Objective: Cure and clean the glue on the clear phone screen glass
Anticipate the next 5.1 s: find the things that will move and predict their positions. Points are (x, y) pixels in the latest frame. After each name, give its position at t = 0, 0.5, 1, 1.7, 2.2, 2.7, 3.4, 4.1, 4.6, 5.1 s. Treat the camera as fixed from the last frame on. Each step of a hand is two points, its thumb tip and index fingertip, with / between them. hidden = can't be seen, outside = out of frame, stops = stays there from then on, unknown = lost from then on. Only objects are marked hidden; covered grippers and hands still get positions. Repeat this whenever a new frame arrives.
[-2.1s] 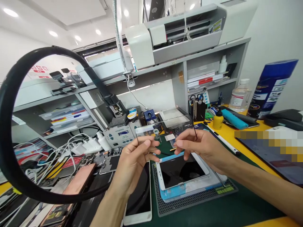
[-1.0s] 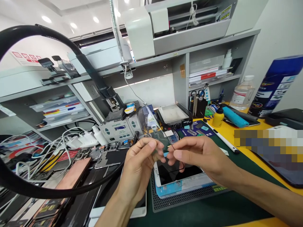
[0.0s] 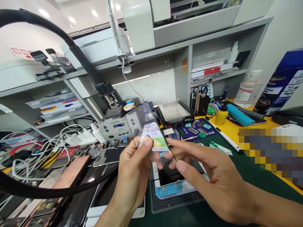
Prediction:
clear phone screen glass with black border: (160, 145) (161, 151) (156, 157) (156, 160) (158, 164) (144, 147) (146, 148) (145, 159) (146, 162) (128, 158)
metal tweezers with perforated handle: (206, 150) (206, 150) (206, 150) (206, 150) (206, 150) (206, 150) (228, 168) (262, 195) (278, 215) hidden
left hand: (153, 139)/(154, 147) (156, 144)/(157, 150) (154, 147)/(157, 155) (152, 150)/(154, 157) (155, 152)/(162, 159) (138, 141)/(140, 148) (143, 145)/(140, 157) (145, 148)/(141, 162) (144, 149)/(140, 165) (127, 142)/(126, 156)
right hand: (179, 165)/(166, 142) (184, 167)/(168, 142) (187, 171)/(168, 145) (186, 187)/(159, 173) (186, 179)/(164, 158) (201, 111)/(201, 117) (197, 147)/(207, 152) (240, 168)/(249, 191) (255, 181)/(263, 199) (241, 152)/(226, 156)

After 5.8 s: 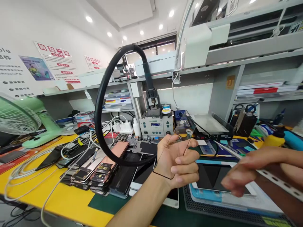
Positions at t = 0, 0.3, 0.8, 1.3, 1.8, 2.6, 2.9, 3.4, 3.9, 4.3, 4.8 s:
clear phone screen glass with black border: (176, 145) (181, 149) (207, 163) (219, 142) (221, 146) (222, 153) (219, 153) (223, 137) (224, 141) (222, 142) (214, 149)
metal tweezers with perforated handle: outside (294, 158) (277, 144) outside outside (288, 142) (285, 142) outside (299, 150) (295, 151) (300, 153)
left hand: (178, 136)/(192, 145) (186, 139)/(203, 157) (211, 156)/(235, 181) (199, 138)/(200, 137) (198, 139)/(201, 140) (194, 136)/(194, 143) (194, 136)/(197, 143) (201, 153)/(222, 148) (200, 155)/(215, 152) (201, 153)/(215, 150) (200, 154)/(213, 145)

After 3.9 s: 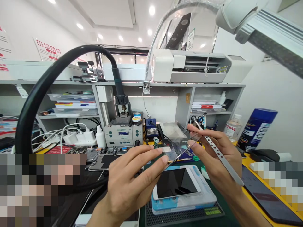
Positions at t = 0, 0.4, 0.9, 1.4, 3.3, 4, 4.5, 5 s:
clear phone screen glass with black border: (176, 150) (175, 151) (169, 158) (168, 159) (182, 159) (178, 160) (167, 142) (170, 139)
metal tweezers with perforated handle: (218, 152) (216, 153) (217, 155) (217, 157) (228, 189) (221, 188) (219, 176) (210, 161)
left hand: (158, 166)/(168, 162) (157, 164)/(167, 160) (158, 164)/(167, 155) (157, 165)/(164, 158) (158, 152)/(165, 157) (157, 154)/(164, 166) (156, 151)/(156, 157) (153, 148)/(154, 152)
right hand: (190, 142)/(196, 133) (189, 144)/(196, 134) (190, 144)/(196, 137) (190, 145)/(196, 137) (185, 180)/(206, 174) (186, 177)/(205, 166) (191, 169)/(211, 149) (184, 149)/(182, 149)

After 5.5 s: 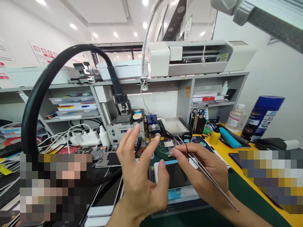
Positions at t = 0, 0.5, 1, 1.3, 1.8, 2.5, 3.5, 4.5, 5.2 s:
clear phone screen glass with black border: (165, 150) (161, 154) (160, 155) (172, 144) (177, 145) (178, 146) (175, 144) (174, 148) (172, 148)
metal tweezers with perforated handle: (206, 173) (201, 179) (199, 178) (217, 156) (214, 148) (215, 145) (219, 145) (211, 146) (211, 147)
left hand: (157, 160)/(158, 139) (162, 171)/(169, 149) (160, 169)/(168, 148) (138, 149)/(130, 130) (140, 154)/(139, 139) (142, 156)/(144, 143) (144, 154)/(148, 142) (141, 147)/(142, 153) (141, 148)/(141, 156)
right hand: (176, 152)/(176, 151) (174, 158)/(170, 155) (174, 158)/(171, 156) (184, 146)/(184, 146) (191, 143)/(192, 144) (194, 142)/(194, 142) (192, 140)/(192, 142) (189, 142)/(191, 140) (188, 142)/(191, 141)

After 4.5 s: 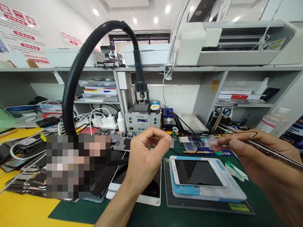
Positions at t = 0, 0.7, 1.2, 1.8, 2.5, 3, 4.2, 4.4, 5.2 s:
clear phone screen glass with black border: (208, 144) (206, 143) (203, 143) (199, 148) (200, 131) (195, 135) (163, 122) (168, 128) (202, 175)
metal tweezers with perforated handle: (263, 149) (264, 150) (260, 148) (259, 147) (263, 144) (250, 147) (272, 142) (272, 142) (278, 137)
left hand: (169, 136)/(170, 143) (169, 137)/(169, 145) (168, 135)/(170, 144) (167, 133)/(171, 142) (175, 137)/(179, 142) (185, 139)/(172, 139) (154, 125)/(149, 121) (158, 133)/(152, 125) (184, 163)/(167, 150)
right hand: (228, 140)/(229, 138) (226, 140)/(229, 140) (226, 140)/(225, 138) (223, 139)/(221, 140) (231, 131)/(227, 131) (216, 135)/(215, 136) (236, 123)/(230, 122) (240, 123)/(238, 122) (247, 127)/(237, 135)

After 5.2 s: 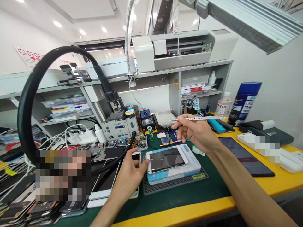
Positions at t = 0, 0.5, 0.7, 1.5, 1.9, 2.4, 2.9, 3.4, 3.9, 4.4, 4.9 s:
clear phone screen glass with black border: (168, 161) (169, 160) (168, 159) (167, 160) (167, 160) (162, 158) (151, 176) (152, 176) (154, 175) stops
metal tweezers with perforated handle: (196, 119) (190, 119) (185, 123) (183, 124) (183, 124) (177, 128) (161, 138) (158, 141) stops
left hand: (151, 155)/(141, 148) (153, 156)/(144, 148) (153, 156)/(144, 149) (148, 151)/(143, 152) (152, 161)/(147, 157) (147, 152)/(147, 152) (140, 151)/(143, 160) (140, 154)/(143, 160) (139, 155)/(143, 161) stops
right hand: (178, 116)/(179, 123) (175, 119)/(176, 123) (175, 119)/(175, 124) (175, 125)/(178, 126) (172, 125)/(176, 126) (167, 130)/(168, 133) (156, 139)/(158, 142) (154, 143)/(154, 145) stops

